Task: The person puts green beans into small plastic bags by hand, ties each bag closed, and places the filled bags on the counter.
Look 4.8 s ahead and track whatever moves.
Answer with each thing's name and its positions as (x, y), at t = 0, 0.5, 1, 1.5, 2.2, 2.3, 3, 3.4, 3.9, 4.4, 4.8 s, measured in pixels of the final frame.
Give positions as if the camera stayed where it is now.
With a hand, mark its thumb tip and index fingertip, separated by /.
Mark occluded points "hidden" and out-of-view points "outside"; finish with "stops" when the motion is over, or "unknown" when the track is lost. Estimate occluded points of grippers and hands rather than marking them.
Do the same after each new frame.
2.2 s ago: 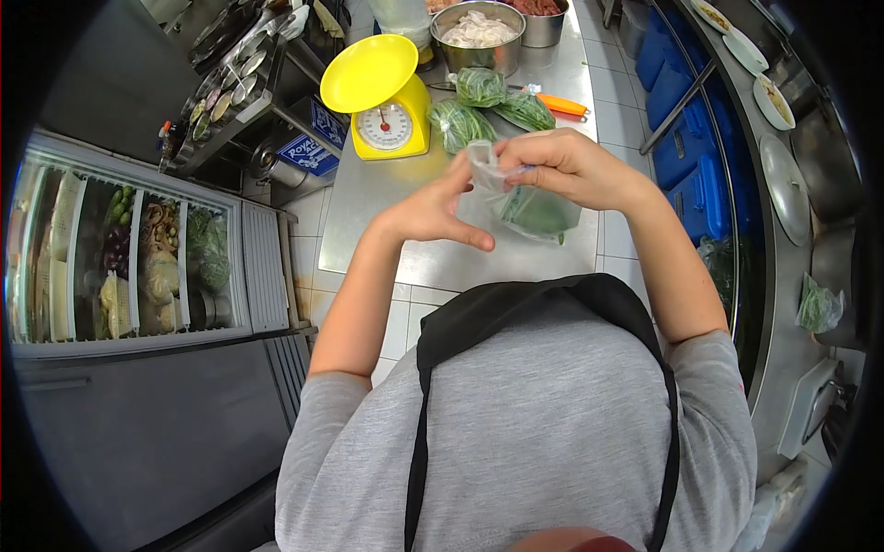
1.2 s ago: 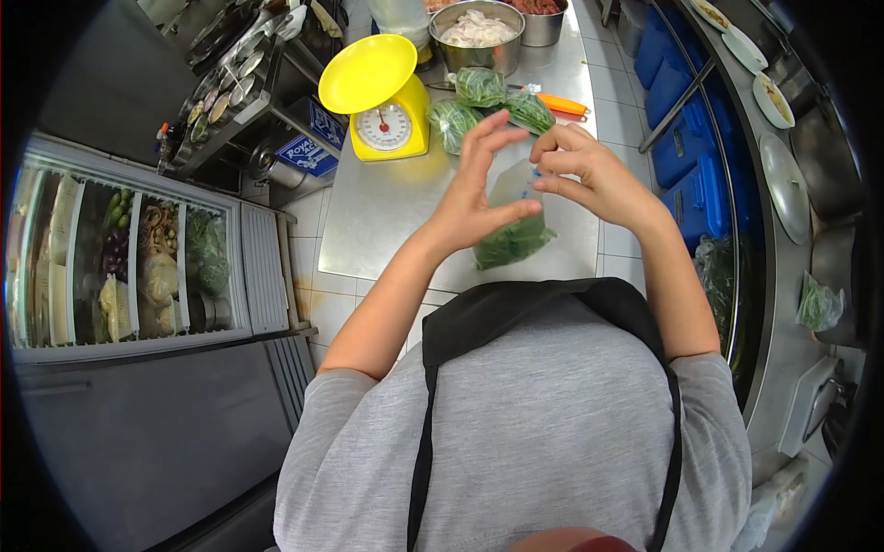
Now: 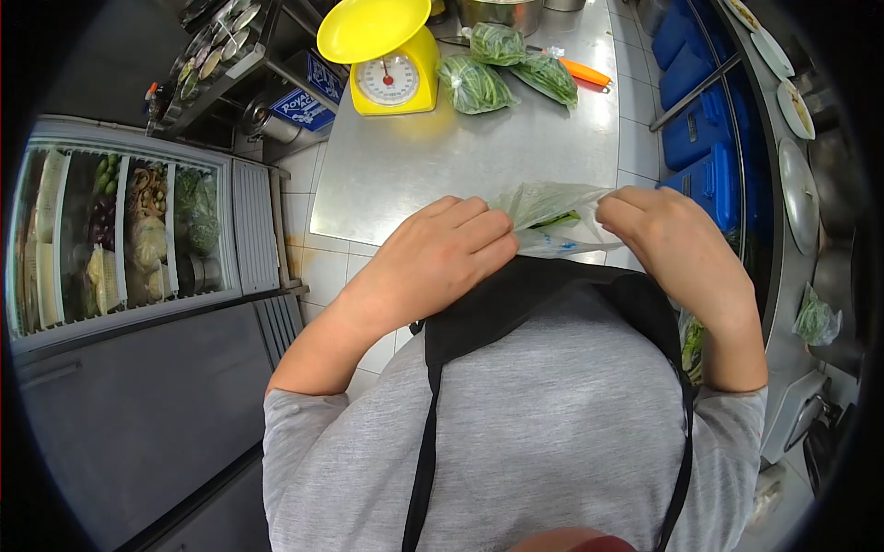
clear plastic bag of green beans: (550, 221) (534, 219) (543, 205) (471, 267) (502, 242) (510, 239) (534, 217) (549, 219) (532, 195) (550, 210) (551, 197)
left hand: (491, 262)/(502, 245) (491, 250)/(499, 239) (499, 224)/(499, 215) (520, 270)/(534, 223) (523, 251)/(531, 243) (525, 252)/(533, 246) (550, 227)/(556, 206) (557, 242)/(572, 214) (534, 223)/(541, 213) (532, 234)/(540, 211) (535, 223)/(548, 224)
right hand: (618, 233)/(622, 227) (561, 222)/(555, 214) (567, 257)/(543, 139) (503, 266)/(487, 253) (518, 231)/(501, 223) (522, 231)/(505, 225) (551, 216)/(526, 220) (557, 209)/(542, 224) (525, 212)/(520, 183) (561, 204)/(530, 222) (553, 222)/(539, 196)

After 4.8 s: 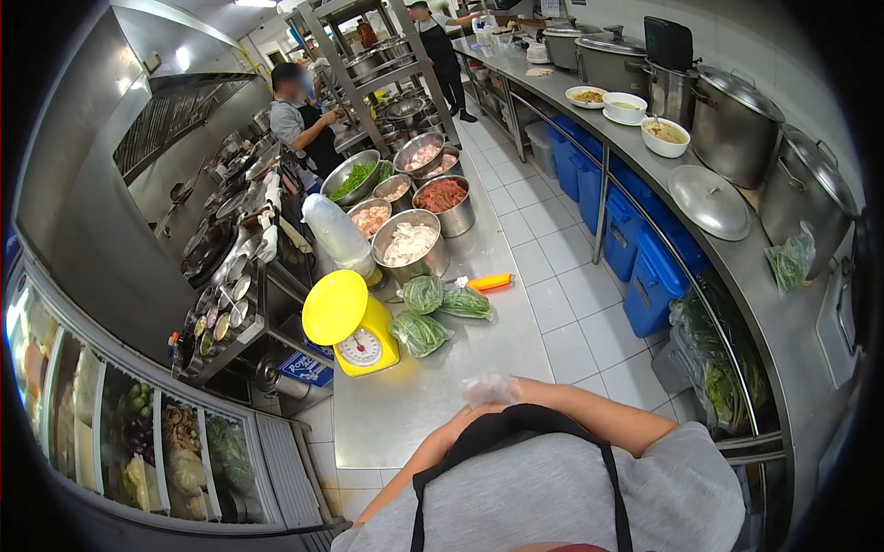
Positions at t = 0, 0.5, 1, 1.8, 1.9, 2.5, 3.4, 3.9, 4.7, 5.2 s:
clear plastic bag of green beans: (489, 392) (498, 388) (506, 384) (508, 351) (509, 342) (498, 369) (491, 386) (486, 396) (504, 420) (510, 456)
left hand: (492, 413)/(506, 409) (497, 420)/(511, 410) (487, 393)/(489, 403) (473, 325)/(493, 330) (471, 323)/(491, 325) (470, 351)/(488, 343) (460, 376)/(467, 368) (473, 387)/(477, 382) (496, 408)/(499, 396) (490, 457)/(487, 455)
right hand: (483, 411)/(472, 398) (501, 358)/(507, 389) (536, 361)/(527, 373) (522, 372)/(530, 308) (525, 368)/(535, 309) (520, 383)/(525, 330) (506, 360)/(471, 377) (498, 409)/(485, 360) (493, 410)/(496, 397) (486, 418)/(500, 422)

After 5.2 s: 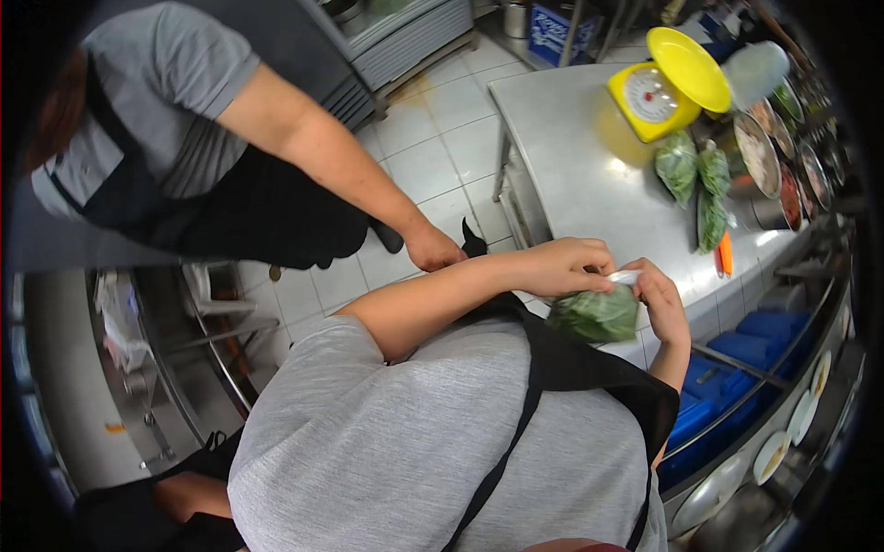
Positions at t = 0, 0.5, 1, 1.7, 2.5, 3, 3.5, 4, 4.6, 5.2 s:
clear plastic bag of green beans: (597, 312) (539, 165) (455, 187) (356, 272) (387, 270) (569, 176) (607, 204) (605, 245) (597, 252) (590, 235)
left hand: (606, 293)/(603, 286) (478, 165)/(484, 173) (405, 213)/(405, 217) (310, 276)/(308, 277) (339, 279)/(338, 280) (530, 171)/(533, 179) (603, 199)/(599, 191) (626, 234)/(634, 230) (625, 234)/(631, 230) (608, 232)/(615, 226)
right hand: (639, 276)/(630, 291) (490, 189)/(487, 203) (418, 231)/(432, 232) (423, 363)/(406, 363) (467, 283)/(459, 265) (525, 216)/(522, 187) (621, 207)/(621, 211) (650, 253)/(648, 246) (618, 244)/(626, 244) (618, 246)/(623, 244)

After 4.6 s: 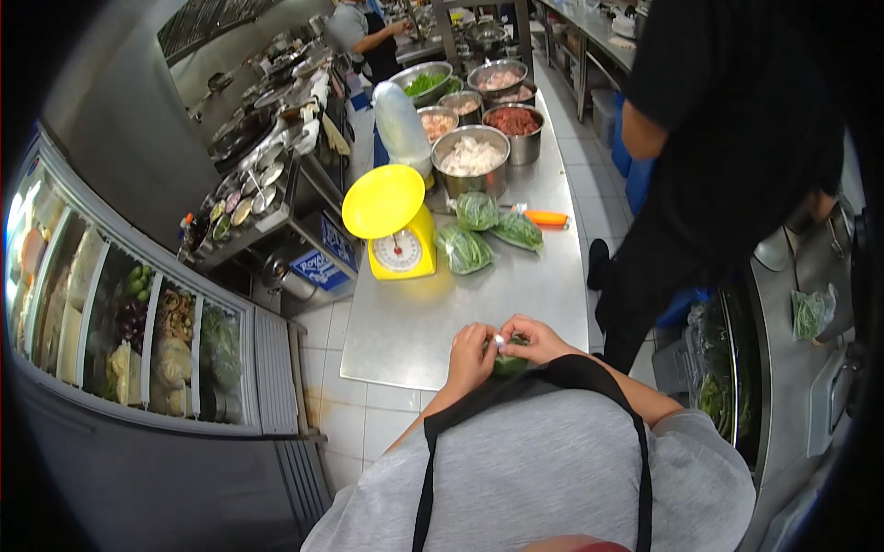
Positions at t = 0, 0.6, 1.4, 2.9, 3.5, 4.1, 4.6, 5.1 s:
clear plastic bag of green beans: (507, 360) (491, 359) (496, 272) stops
clear plastic bag of green beans: (812, 313) (812, 313) (812, 306) (449, 372) (473, 325) (475, 335) (480, 347) (482, 345)
left hand: (496, 343)/(494, 338) (490, 354)/(487, 348) (523, 318)/(530, 275) (453, 330)/(454, 321) (452, 314)/(438, 310) (506, 351)/(464, 284) (503, 332)/(490, 305) (502, 338)/(487, 296)
right hand: (501, 352)/(504, 343) (503, 352)/(503, 345) (826, 303)/(841, 304) (516, 344)/(526, 327) (544, 306)/(556, 289) (482, 315)/(502, 313) (472, 328)/(492, 321) (497, 324)/(492, 303)

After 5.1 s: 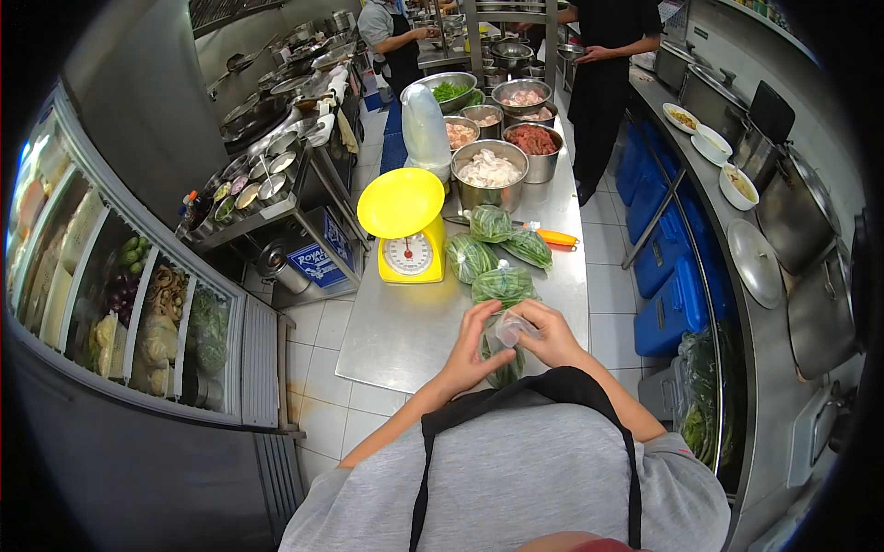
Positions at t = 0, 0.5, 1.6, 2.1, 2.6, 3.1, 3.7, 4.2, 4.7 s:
clear plastic bag of green beans: (503, 353) (493, 355) (494, 359) (490, 369) (489, 349) (478, 334) (483, 355) (490, 360) (492, 356)
left hand: (512, 350)/(502, 307) (493, 318)/(481, 320) (458, 368)/(477, 342) (465, 383)/(487, 346) (470, 338)/(478, 309) (506, 352)/(472, 294) (495, 346)/(501, 336) (507, 360)/(510, 357) (505, 372)/(505, 360)
right hand: (509, 336)/(506, 314) (497, 347)/(503, 321) (544, 380)/(549, 368) (497, 359)/(494, 355) (505, 348)/(492, 301) (468, 319)/(453, 308) (485, 333)/(476, 319) (503, 329)/(489, 326) (507, 311)/(491, 318)

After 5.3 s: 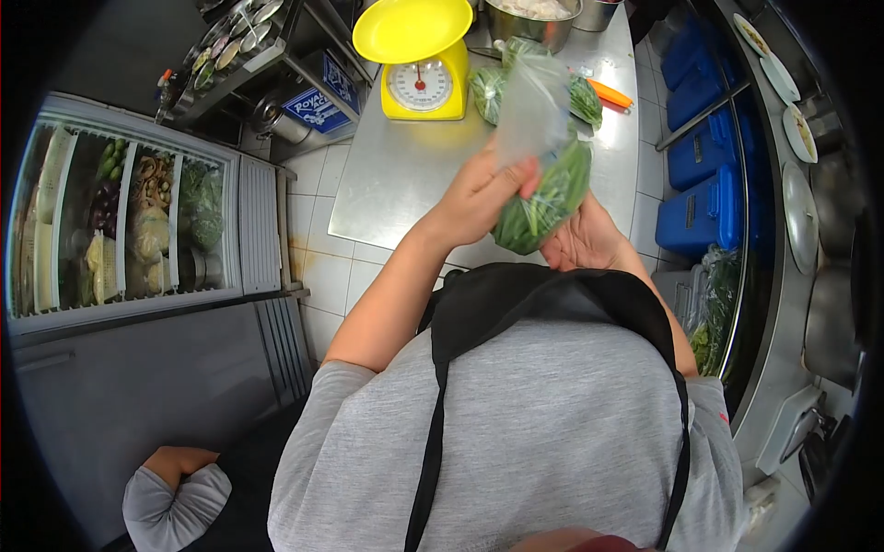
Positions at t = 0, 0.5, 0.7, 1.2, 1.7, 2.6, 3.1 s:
clear plastic bag of green beans: (541, 186) (570, 174) (558, 169) (581, 201) (546, 191) (521, 211) (540, 203)
left hand: (521, 153)/(524, 181) (542, 153)/(556, 147) (516, 122)/(526, 148) (549, 176)/(558, 153) (506, 159)/(522, 168) (524, 183)/(531, 182) (537, 197)/(527, 172)
right hand: (577, 171)/(520, 214) (646, 155)/(594, 157) (640, 168)/(606, 205) (591, 186)/(540, 204) (596, 179)/(592, 146) (539, 198)/(536, 152) (529, 225)/(543, 172)

